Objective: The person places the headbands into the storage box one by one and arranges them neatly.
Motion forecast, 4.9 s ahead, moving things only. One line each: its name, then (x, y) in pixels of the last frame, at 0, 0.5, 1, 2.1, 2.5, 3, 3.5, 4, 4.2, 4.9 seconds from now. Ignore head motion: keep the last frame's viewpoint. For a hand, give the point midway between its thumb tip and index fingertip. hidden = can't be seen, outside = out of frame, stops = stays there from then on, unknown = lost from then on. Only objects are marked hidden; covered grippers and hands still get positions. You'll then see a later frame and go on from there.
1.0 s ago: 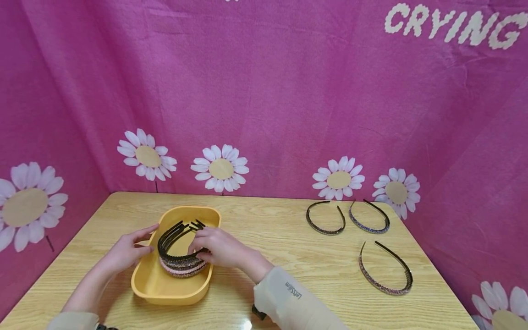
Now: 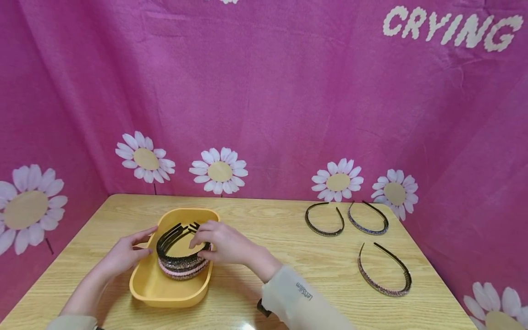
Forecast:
pink-purple glitter headband: (384, 291) (384, 291) (384, 291) (384, 291) (384, 291) (384, 291) (379, 291) (378, 288) (377, 287) (368, 278)
right hand: (201, 247) (210, 240) (237, 233) (337, 243) (358, 261) (375, 278) (384, 287) (386, 285) (385, 284) (378, 277)

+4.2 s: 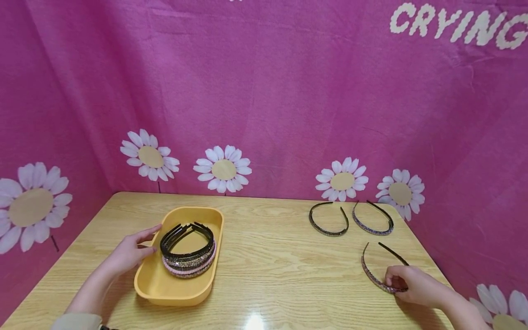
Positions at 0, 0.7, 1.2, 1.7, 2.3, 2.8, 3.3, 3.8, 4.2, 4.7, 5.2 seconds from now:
pink-purple glitter headband: (384, 287) (376, 278) (369, 269) (357, 259) (337, 241) (319, 227) (298, 215) (276, 201) (260, 194) (236, 190) (214, 196)
right hand: (391, 285) (384, 278) (378, 268) (365, 257) (350, 240) (333, 227) (312, 214) (291, 202) (277, 195) (253, 190) (228, 198)

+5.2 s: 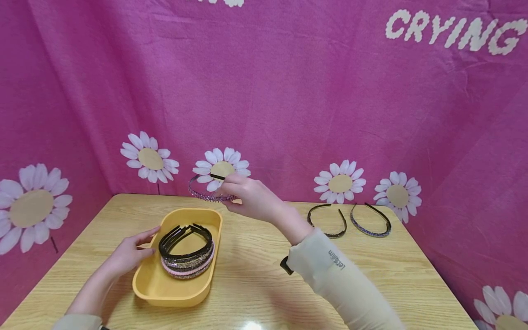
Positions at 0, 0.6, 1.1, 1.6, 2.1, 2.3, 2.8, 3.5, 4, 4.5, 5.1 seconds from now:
pink-purple glitter headband: (213, 197) (191, 219) (181, 237) (178, 247) (178, 253) (179, 256) (179, 253) (183, 253) stops
right hand: (227, 199) (205, 219) (194, 235) (192, 244) (191, 250) (191, 252) (193, 250) (205, 237) (231, 227) (263, 214) (301, 211)

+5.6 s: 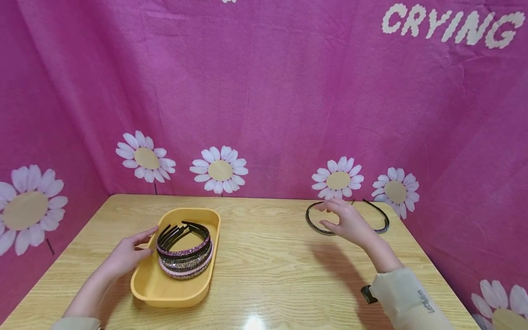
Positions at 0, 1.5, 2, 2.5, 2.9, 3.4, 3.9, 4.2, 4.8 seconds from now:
dark gray glitter headband: (323, 232) (322, 231) (320, 229) (318, 226) (313, 222) (305, 215) (290, 211) (272, 209) (242, 211)
right hand: (319, 214) (328, 230) (328, 229) (326, 226) (324, 222) (320, 215) (311, 212) (302, 211) (272, 211)

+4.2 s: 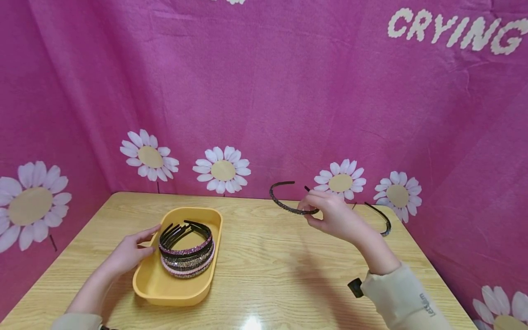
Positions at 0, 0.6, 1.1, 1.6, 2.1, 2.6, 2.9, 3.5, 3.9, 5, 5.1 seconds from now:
dark gray glitter headband: (293, 210) (258, 210) (223, 221) (195, 229) (186, 239) (182, 246) stops
right hand: (305, 212) (276, 211) (248, 218) (224, 224) (212, 233) (206, 239) (204, 241) (203, 243) (207, 238) (257, 221) (262, 221)

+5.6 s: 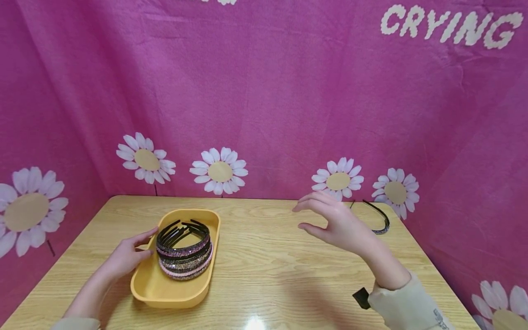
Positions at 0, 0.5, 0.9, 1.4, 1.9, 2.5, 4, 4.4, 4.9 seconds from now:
lavender-blue glitter headband: (379, 231) (379, 231) (379, 231) (379, 231) (364, 228) (364, 229) (354, 223) (352, 217) (340, 203)
right hand: (298, 217) (336, 211) (355, 211) (364, 215) (367, 225) (370, 229) (363, 225) (362, 219) (358, 209)

